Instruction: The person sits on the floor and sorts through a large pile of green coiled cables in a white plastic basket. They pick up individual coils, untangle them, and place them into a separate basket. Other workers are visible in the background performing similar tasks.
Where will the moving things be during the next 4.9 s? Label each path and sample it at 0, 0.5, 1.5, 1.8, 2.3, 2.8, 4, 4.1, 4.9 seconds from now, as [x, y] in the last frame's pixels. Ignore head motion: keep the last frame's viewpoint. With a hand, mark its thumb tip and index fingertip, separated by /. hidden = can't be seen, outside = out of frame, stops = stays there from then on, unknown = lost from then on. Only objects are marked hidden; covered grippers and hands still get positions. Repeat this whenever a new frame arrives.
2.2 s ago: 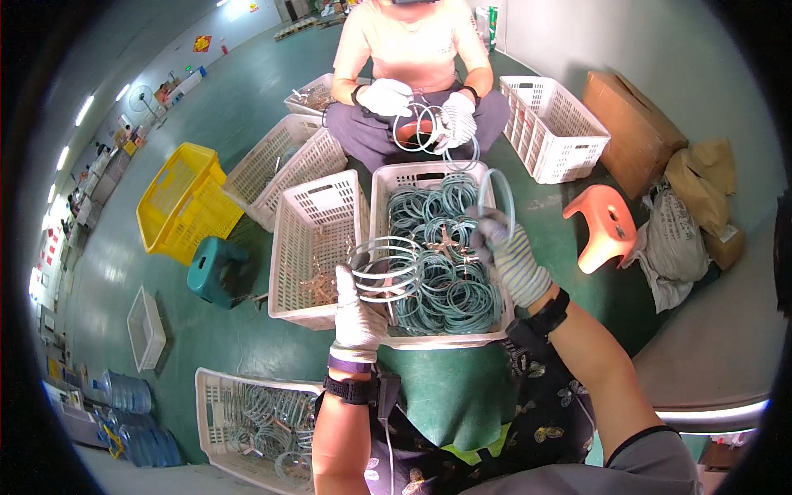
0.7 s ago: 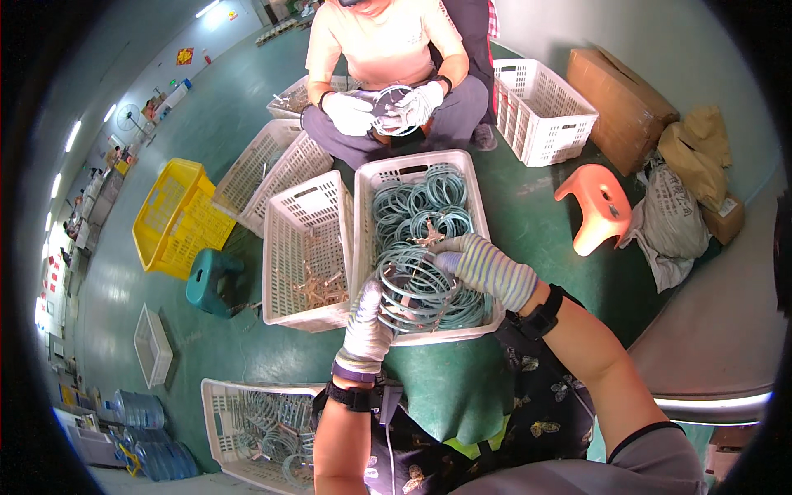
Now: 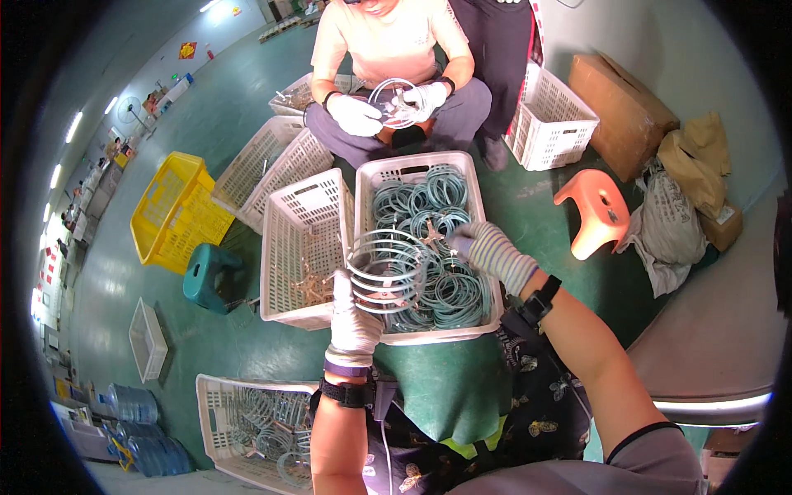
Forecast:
wire ring cage assembly: [387, 271] [361, 272] [410, 270] [420, 282] [419, 288] [411, 284] [369, 261] [364, 264] [339, 286]
pale green wire ring: [391, 254] [361, 253] hidden hidden hidden hidden hidden hidden hidden
pale green wire ring: hidden hidden [434, 239] [428, 249] [422, 263] [413, 260] [365, 236] [359, 239] [324, 264]
left hand: [333, 270]/[370, 256] [308, 275]/[341, 258] [358, 266]/[388, 252] [372, 271]/[404, 256] [372, 278]/[403, 268] [361, 278]/[395, 269] [325, 280]/[363, 254] [320, 285]/[362, 257] [322, 296]/[349, 272]
right hand: [450, 249]/[450, 252] [449, 295]/[454, 291] [459, 228]/[446, 219] [443, 235]/[432, 232] [439, 248]/[430, 247] [433, 243]/[427, 246] [459, 247]/[451, 247] [457, 253]/[449, 252] [437, 297]/[434, 294]

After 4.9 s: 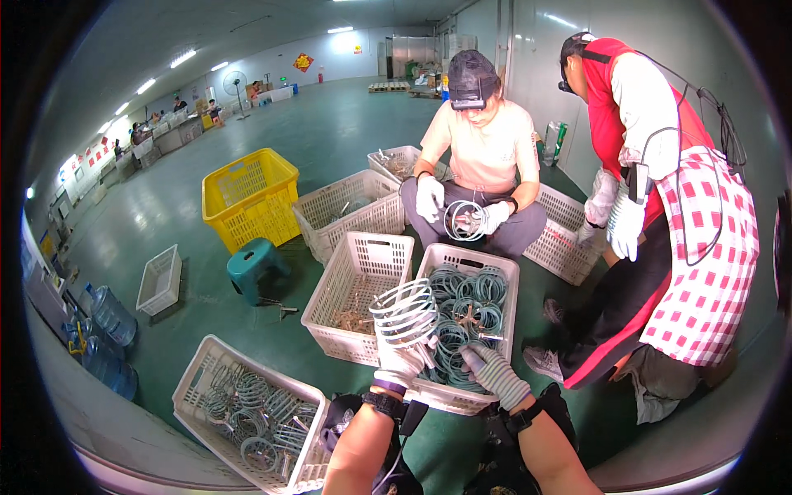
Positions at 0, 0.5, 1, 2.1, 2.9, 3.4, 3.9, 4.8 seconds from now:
wire ring cage assembly: [405, 314] [437, 382] [277, 391] [199, 404] hidden hidden hidden hidden
three-pronged metal bracket: hidden hidden hidden hidden [473, 317] [473, 317] [467, 316] [453, 292]
left hand: [389, 316]/[416, 308] [396, 367]/[431, 363] [257, 401]/[283, 384] [182, 404]/[181, 402] [496, 430]/[514, 403] [426, 326]/[432, 318] [415, 321]/[426, 318] [422, 316]/[429, 321]
right hand: [466, 352]/[462, 353] [474, 353]/[469, 350] [475, 364]/[467, 366] [467, 360]/[466, 366] [450, 367]/[446, 368] [494, 336]/[493, 331] [475, 330]/[476, 322] [459, 310]/[456, 309]

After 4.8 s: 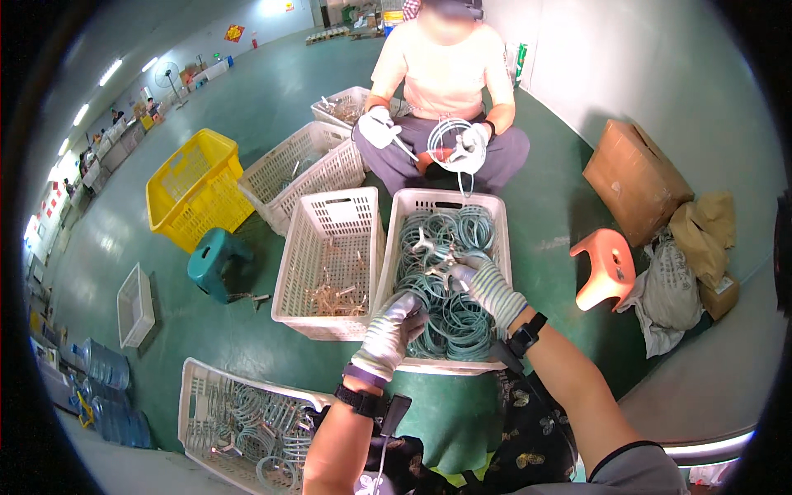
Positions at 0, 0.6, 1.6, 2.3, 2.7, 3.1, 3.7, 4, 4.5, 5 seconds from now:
three-pronged metal bracket: [434, 251] [391, 303] [401, 304] [410, 301] [438, 318] [448, 323] [443, 328] [431, 318] [455, 315] [452, 320]
pale green wire ring: hidden hidden [420, 284] [465, 266] [461, 263] [472, 267] [451, 307] [450, 291] [458, 294] [458, 308]
left hand: [404, 295]/[413, 294] [362, 292]/[366, 279] [374, 277]/[390, 279] [398, 282]/[402, 273] [428, 303]/[427, 279] [442, 312]/[444, 285] [443, 319]/[451, 306] [379, 296]/[435, 289] [427, 289]/[455, 292] [433, 296]/[439, 287]
right hand: [447, 273]/[443, 271] [443, 334]/[445, 329] [446, 305]/[440, 295] [484, 258]/[475, 250] [468, 262]/[460, 257] [472, 256]/[465, 249] [453, 283]/[444, 274] [461, 279]/[453, 274] [471, 278]/[462, 270] [471, 288]/[466, 284]

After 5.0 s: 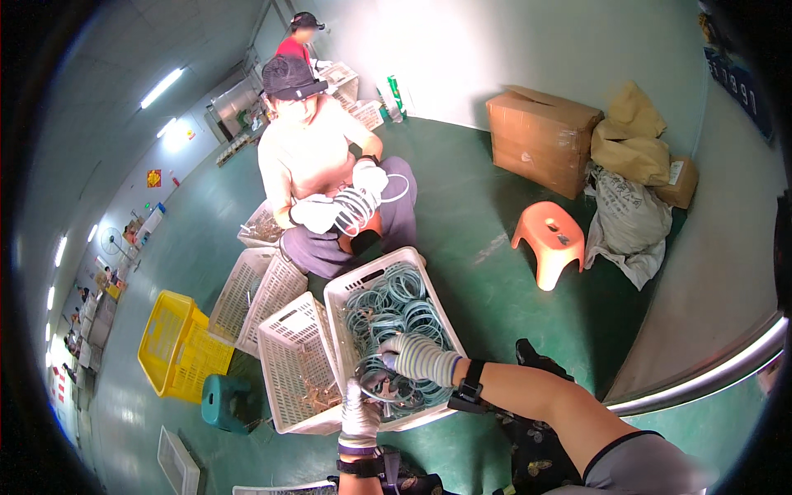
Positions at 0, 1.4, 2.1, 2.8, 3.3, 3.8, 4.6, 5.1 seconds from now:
three-pronged metal bracket: [382, 389] [351, 391] [345, 399] [312, 408] [324, 400] [343, 399] [355, 387] [353, 383]
pale green wire ring: [382, 377] [355, 382] [347, 391] [312, 401] [323, 392] [337, 388] [346, 382] [348, 378]
left hand: [346, 382]/[365, 366] [333, 393]/[323, 370] [327, 400]/[321, 377] [292, 409]/[297, 391] [299, 400]/[308, 384] [304, 393]/[328, 377] [309, 383]/[341, 359] [316, 380]/[338, 362]
right hand: [384, 357]/[384, 354] [365, 369]/[366, 394] [360, 387]/[364, 399] [419, 378]/[422, 374] [414, 385]/[418, 382] [385, 369]/[381, 364] [389, 361]/[380, 358] [396, 344]/[396, 345]

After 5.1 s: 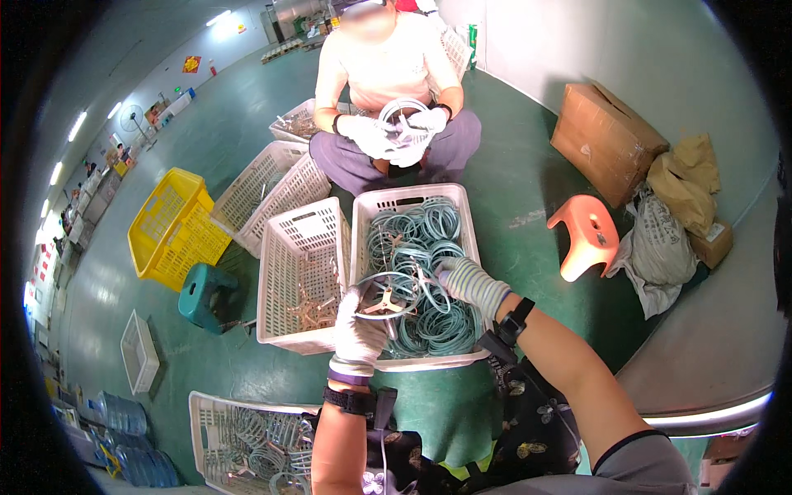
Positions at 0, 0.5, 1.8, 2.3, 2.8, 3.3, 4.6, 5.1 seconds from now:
three-pronged metal bracket: [386, 303] [380, 308] [407, 330] [395, 337] [380, 319] [384, 316] [361, 317] [375, 319]
pale green wire ring: [382, 296] [378, 303] [411, 330] [406, 334] [387, 315] [391, 312] [362, 313] [375, 316]
pale green wire ring: [432, 288] [438, 268] [420, 297] [411, 317] [388, 300] [391, 298] [359, 300] [375, 302]
left hand: [345, 289]/[375, 275] [334, 300]/[362, 276] [375, 304]/[400, 287] [388, 320]/[386, 296] [355, 303]/[362, 284] [349, 294]/[365, 283] [305, 298]/[352, 283] [322, 295]/[379, 279]
right hand: [435, 275]/[432, 276] [444, 242]/[436, 244] [421, 278]/[413, 276] [412, 298]/[412, 303] [413, 291]/[411, 299] [419, 291]/[415, 296] [416, 288]/[416, 285] [448, 264]/[443, 234]

